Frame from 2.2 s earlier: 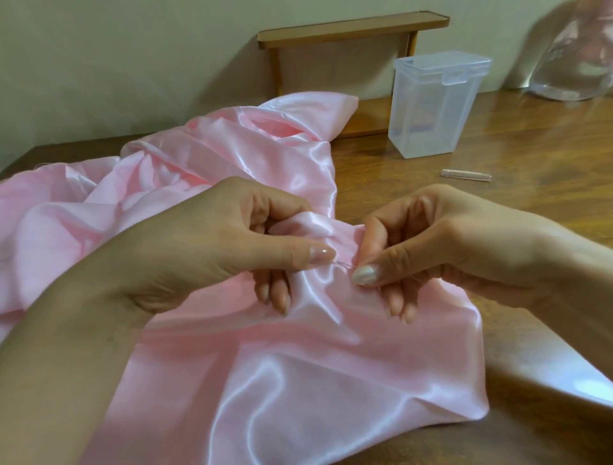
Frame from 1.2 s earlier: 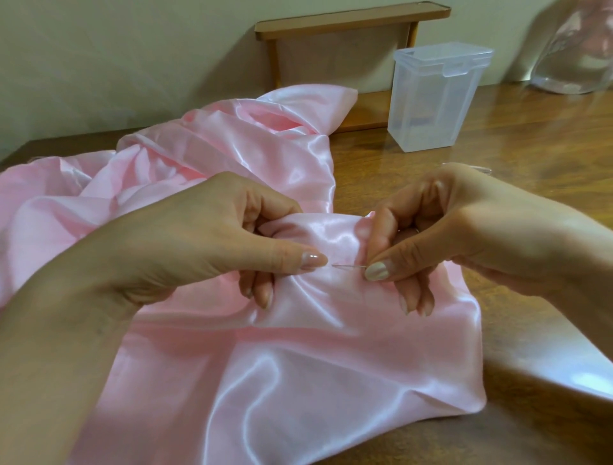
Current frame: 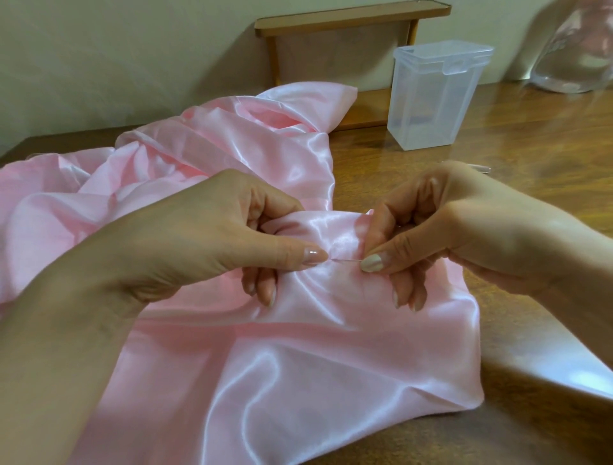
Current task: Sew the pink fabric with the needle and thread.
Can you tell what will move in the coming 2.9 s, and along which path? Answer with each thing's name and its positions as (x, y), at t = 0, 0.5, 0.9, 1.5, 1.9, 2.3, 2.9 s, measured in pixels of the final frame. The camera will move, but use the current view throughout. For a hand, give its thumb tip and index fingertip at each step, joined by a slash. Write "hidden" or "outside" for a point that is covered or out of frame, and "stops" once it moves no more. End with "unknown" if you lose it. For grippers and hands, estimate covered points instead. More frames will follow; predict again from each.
sewing needle with thread: (349, 260) (343, 257) (337, 259) (343, 273) (341, 274) (334, 272) (342, 282)
left hand: (328, 272)/(309, 264) (327, 268)/(310, 265) (336, 267)/(313, 262) (326, 287)/(324, 278) (329, 297)/(330, 286) (327, 278)/(325, 282) (336, 307)/(336, 293)
right hand: (379, 289)/(375, 281) (355, 278)/(369, 272) (337, 276)/(351, 271) (356, 297)/(351, 288) (351, 295)/(351, 288) (335, 290)/(334, 283) (358, 306)/(345, 295)

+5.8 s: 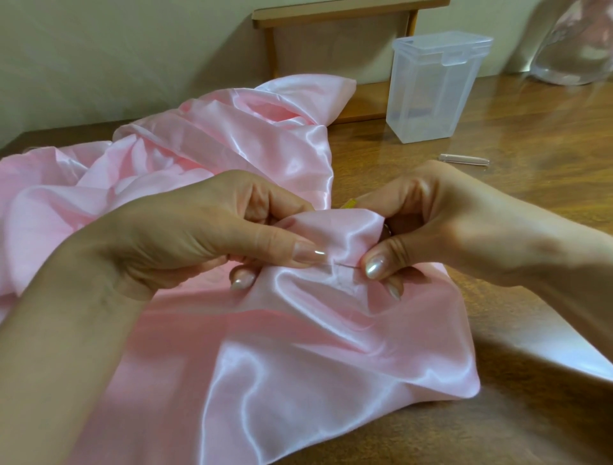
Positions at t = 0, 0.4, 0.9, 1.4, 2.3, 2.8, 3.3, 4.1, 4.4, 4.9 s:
sewing needle with thread: (349, 265) (352, 266) (344, 264) (344, 264) hidden hidden (338, 270) (345, 261) (347, 259) (341, 254)
left hand: (310, 259)/(300, 260) (320, 269)/(311, 275) (317, 269)/(310, 270) (312, 263)/(302, 265) (326, 266)/(332, 275) (322, 269)/(317, 276) (322, 276)/(313, 276) (327, 284)/(321, 275) (329, 280)/(324, 271) (324, 262)/(327, 263)
right hand: (343, 260)/(351, 259) (355, 285)/(350, 277) (358, 281)/(352, 277) (359, 280)/(349, 279) (335, 274)/(339, 283) (338, 279)/(339, 285) (346, 297)/(346, 290) (358, 286)/(361, 280) (350, 263)/(343, 262) (346, 270)/(353, 255)

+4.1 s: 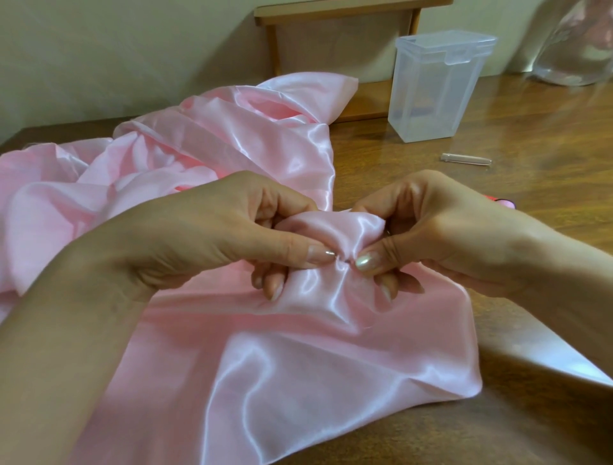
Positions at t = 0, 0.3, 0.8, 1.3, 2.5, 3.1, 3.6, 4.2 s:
sewing needle with thread: (348, 260) (349, 259) (345, 254) (341, 254) (344, 250) (339, 253) (337, 263) (334, 270)
left hand: (330, 283)/(324, 274) (332, 279)/(326, 271) (327, 261)/(330, 262) (317, 272)/(302, 265) (321, 256)/(318, 252) (327, 278)/(321, 269) (318, 279)/(316, 277) (318, 273)/(318, 282)
right hand: (361, 285)/(364, 279) (352, 262)/(346, 261) (349, 269)/(357, 254) (333, 251)/(332, 239) (358, 273)/(369, 271) (360, 278)/(362, 271) (353, 296)/(362, 289) (350, 292)/(349, 292)

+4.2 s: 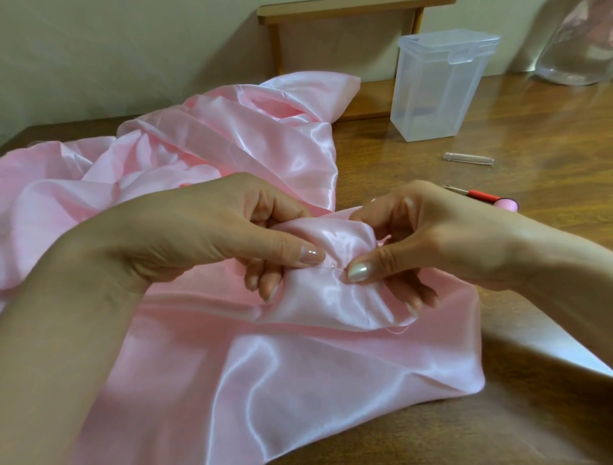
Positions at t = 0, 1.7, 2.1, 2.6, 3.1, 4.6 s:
sewing needle with thread: (338, 268) (337, 262) (339, 261) (331, 257) hidden (335, 245)
left hand: (322, 270)/(323, 278) (334, 242)/(290, 263) (325, 274)/(322, 274) (330, 277)/(327, 268) (318, 240)/(307, 244) (331, 268)/(316, 257)
right hand: (354, 289)/(353, 289) (354, 264)/(361, 268) (354, 263)/(356, 263) (342, 275)/(342, 277) (337, 223)/(353, 174) (333, 274)/(349, 220)

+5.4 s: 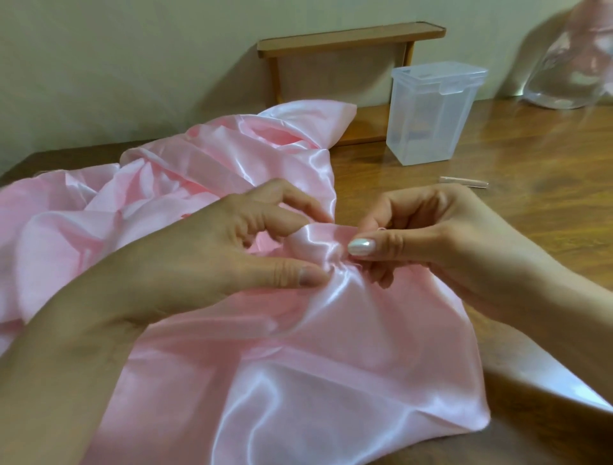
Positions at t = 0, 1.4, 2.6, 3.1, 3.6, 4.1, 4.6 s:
pink satin fabric: (261, 324) (257, 332) (257, 332) (256, 336) (256, 344) (260, 343) (261, 340)
sewing needle with thread: (347, 263) (351, 268) (366, 268) (368, 276) (358, 298) (348, 304) (344, 297)
left hand: (338, 285)/(336, 278) (364, 303)/(360, 263) unknown
right hand: (357, 265)/(359, 264) (367, 282)/(365, 281) (363, 288)/(397, 279) (394, 309)/(378, 290) (370, 335)/(356, 295) (374, 330)/(348, 296) (354, 252)/(371, 218)

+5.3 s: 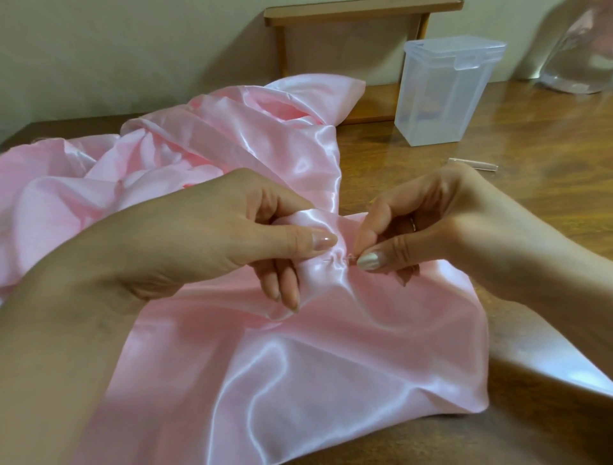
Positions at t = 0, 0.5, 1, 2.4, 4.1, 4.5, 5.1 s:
left hand: (340, 261)/(317, 263) (345, 256)/(320, 264) (345, 249)/(314, 262) (342, 284)/(319, 271) (338, 263)/(324, 265) unknown
right hand: (365, 280)/(358, 266) (355, 261)/(353, 266) (353, 278)/(340, 256) (357, 275)/(349, 264) (363, 285)/(355, 277) (360, 280)/(352, 269) (358, 263)/(341, 263)

